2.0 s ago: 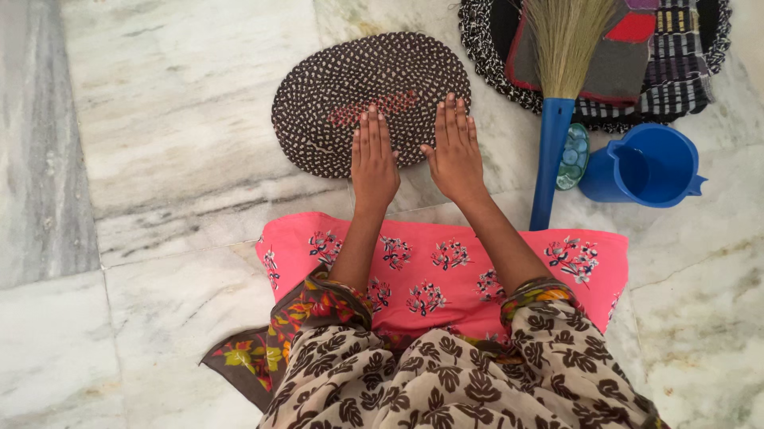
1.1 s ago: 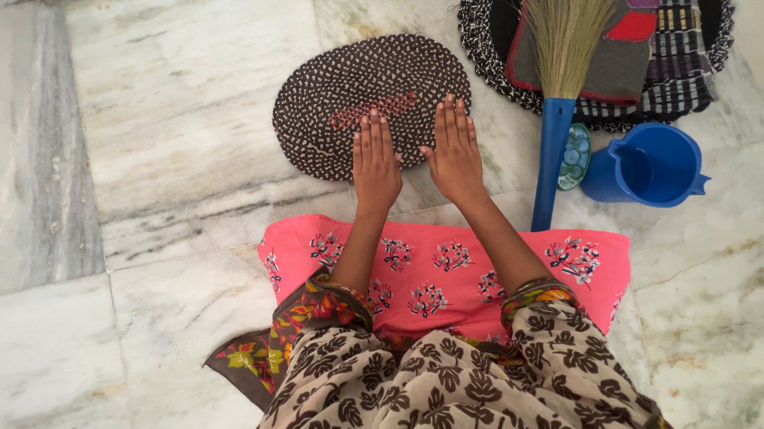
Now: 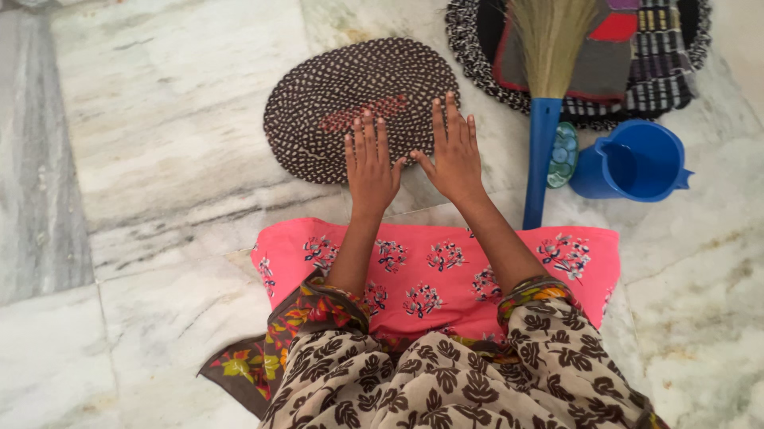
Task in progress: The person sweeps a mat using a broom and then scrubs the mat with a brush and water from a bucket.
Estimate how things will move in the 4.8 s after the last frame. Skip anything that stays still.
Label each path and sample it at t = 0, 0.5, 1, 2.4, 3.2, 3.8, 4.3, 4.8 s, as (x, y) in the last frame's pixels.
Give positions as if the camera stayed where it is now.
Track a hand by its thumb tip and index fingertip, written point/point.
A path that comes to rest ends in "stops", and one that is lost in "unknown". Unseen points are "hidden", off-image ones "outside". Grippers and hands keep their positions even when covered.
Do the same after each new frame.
oval black-and-white braided mat with red centre: (362, 110) (362, 110) (362, 110) (371, 114) (345, 66) (344, 61) stops
grass broom with blue handle: (546, 102) (546, 102) (518, 118) (475, 146) (469, 126) (481, 133) (476, 147) (453, 166)
left hand: (404, 157)/(377, 120) (447, 165)/(430, 121) (489, 155)/(503, 112) (378, 167)/(368, 153) (342, 119)/(321, 109) (335, 139)/(315, 128) (308, 126)/(289, 123) (309, 125)/(305, 125)
right hand: (411, 154)/(438, 102) (478, 136)/(512, 83) (487, 138)/(534, 110) (482, 171)/(473, 125) (483, 153)/(466, 111) (500, 166)/(477, 120) (487, 175)/(475, 133) (469, 195)/(451, 156)

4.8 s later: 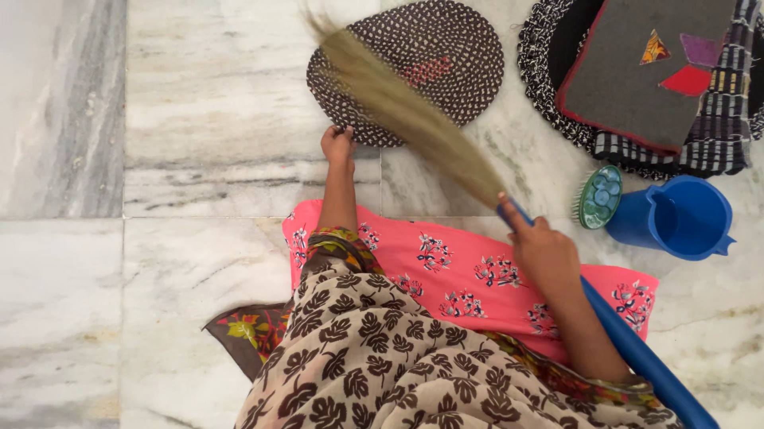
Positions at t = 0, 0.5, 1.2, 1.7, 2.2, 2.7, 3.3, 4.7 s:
oval black-and-white braided mat with red centre: (407, 74) (411, 77) (411, 83) (404, 65) (394, 96) (392, 84) (390, 72) (401, 84)
grass broom with blue handle: (506, 207) (496, 203) (527, 203) (584, 203) (515, 225) (549, 222) (570, 205) (569, 218)
left hand: (351, 128)/(347, 127) (357, 129)/(351, 127) (361, 128)/(345, 118) (364, 105)/(348, 84) (337, 102)/(344, 103) (336, 123)/(328, 103) (341, 108)/(325, 87) (350, 119)/(337, 102)
right hand: (511, 237)/(503, 195) (496, 234)/(497, 191) (524, 236)/(534, 192) (572, 235)/(603, 188) (515, 256)/(529, 206) (545, 253)/(567, 206) (566, 235)/(579, 189) (574, 250)/(579, 204)

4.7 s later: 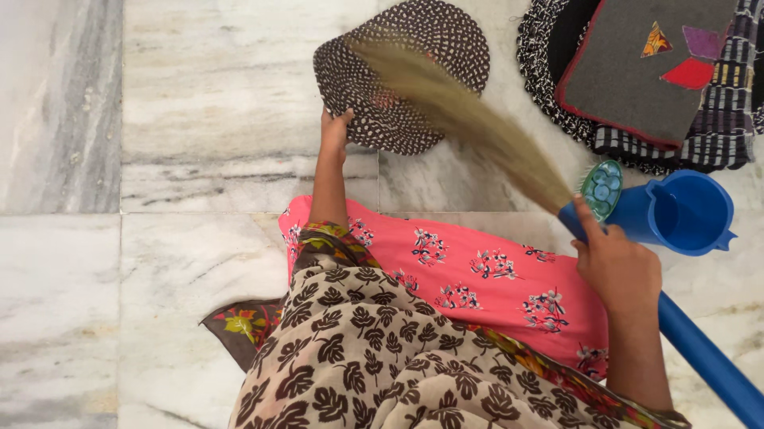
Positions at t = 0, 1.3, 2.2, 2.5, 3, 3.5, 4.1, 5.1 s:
oval black-and-white braided mat with red centre: (402, 77) (409, 77) (406, 55) (403, 57) (401, 62) (406, 62) (424, 73) (416, 33)
grass broom with blue handle: (569, 211) (495, 243) (506, 150) (494, 171) (514, 149) (478, 158) (490, 168) (547, 165)
left hand: (351, 113)/(338, 96) (364, 126)/(346, 107) (367, 113)/(357, 100) (364, 117)/(351, 103) (361, 118)/(351, 107) (362, 122)/(352, 113) (379, 130)/(371, 108) (371, 68)/(362, 48)
right hand: (574, 243)/(579, 197) (489, 263)/(489, 219) (492, 147)/(461, 107) (485, 173)/(457, 135) (505, 150)/(482, 106) (463, 158)/(439, 121) (475, 165)/(453, 128) (525, 161)/(516, 106)

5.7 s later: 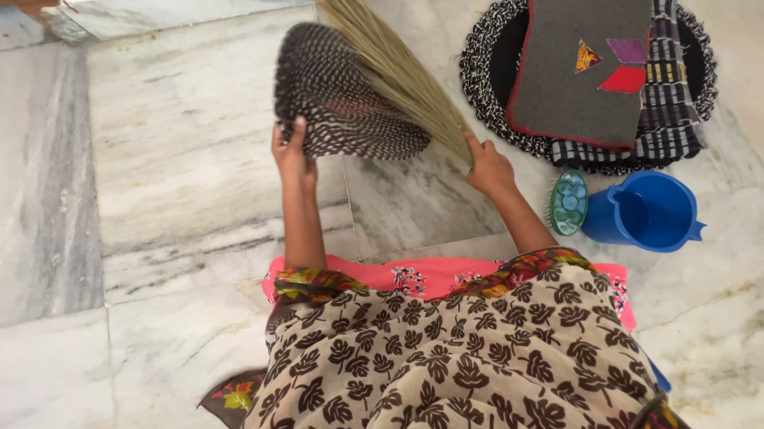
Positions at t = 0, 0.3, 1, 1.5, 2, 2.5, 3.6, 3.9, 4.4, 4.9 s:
oval black-and-white braided mat with red centre: (344, 98) (342, 124) (332, 133) (329, 133) (331, 64) (351, 131) (361, 130) (349, 105) (325, 96) (332, 94)
grass broom with blue handle: (488, 169) (500, 151) (505, 155) (509, 154) (509, 155) (509, 148) (504, 146) (502, 147) (472, 168) (466, 167)
left hand: (303, 118)/(293, 106) (293, 154)/(262, 156) (418, 148)/(397, 116) (389, 115)/(390, 109) (271, 45)/(249, 27) (258, 152)/(299, 148) (298, 167)/(292, 147) (302, 146)/(290, 129) (294, 148)/(275, 138) (303, 159)/(286, 140)
right hand: (475, 173)/(468, 130) (486, 151)/(483, 103) (490, 150)/(493, 96) (494, 150)/(497, 96) (493, 149)/(503, 99) (491, 141)/(497, 92) (484, 144)/(481, 96) (483, 146)/(473, 99) (461, 173)/(433, 133) (455, 170)/(422, 140)

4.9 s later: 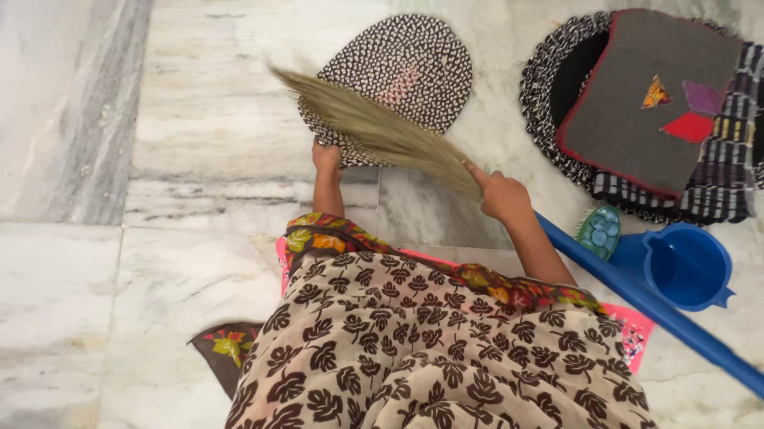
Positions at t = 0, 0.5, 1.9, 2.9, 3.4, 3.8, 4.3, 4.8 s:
oval black-and-white braided mat with red centre: (389, 91) (401, 74) (397, 84) (397, 84) (397, 83) (401, 72) (399, 92) (398, 90)
grass broom with blue handle: (501, 198) (463, 164) (477, 165) (475, 174) (471, 158) (467, 176) (498, 163) (489, 147)
left hand: (336, 146)/(323, 123) (350, 139)/(338, 123) (326, 113)/(303, 101) (366, 74)/(365, 77) (342, 124)/(318, 115) (347, 115)/(341, 101) (348, 142)/(337, 121) (355, 136)/(347, 121)
right hand: (490, 198)/(465, 159) (449, 167)/(428, 117) (459, 171)/(455, 123) (435, 138)/(451, 89) (447, 148)/(440, 109) (439, 173)/(433, 144) (466, 153)/(468, 131) (463, 125)/(475, 94)

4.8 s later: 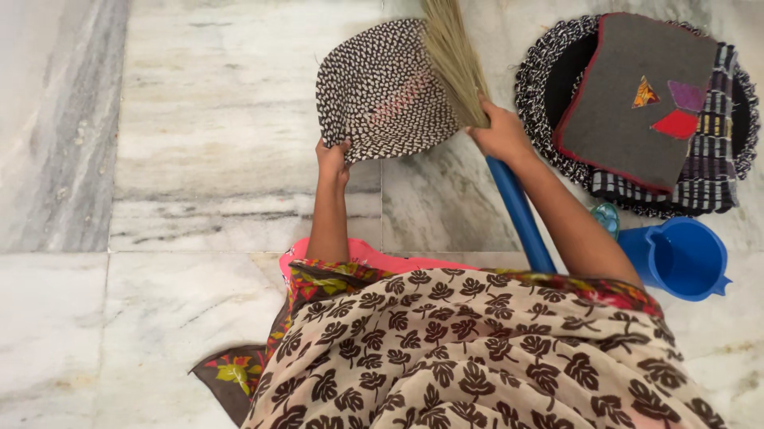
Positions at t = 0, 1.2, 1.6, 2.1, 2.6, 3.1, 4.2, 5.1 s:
oval black-and-white braided mat with red centre: (392, 93) (411, 95) (412, 112) (404, 119) (401, 118) (400, 118) (391, 119) (401, 106)
grass broom with blue handle: (493, 153) (496, 217) (479, 240) (507, 221) (503, 218) (475, 240) (520, 208) (464, 246)
left hand: (349, 143)/(340, 128) (355, 146)/(349, 123) (350, 152)/(346, 132) (345, 151)/(340, 137) (335, 154)/(327, 136) (332, 154)/(324, 138) (331, 151)/(323, 140) (331, 131)/(326, 121)
right hand: (465, 131)/(475, 99) (466, 196)/(471, 179) (451, 220)/(454, 203) (483, 194)/(489, 177) (479, 197)/(487, 180) (447, 218)/(454, 194) (498, 180)/(510, 165) (433, 222)/(434, 205)

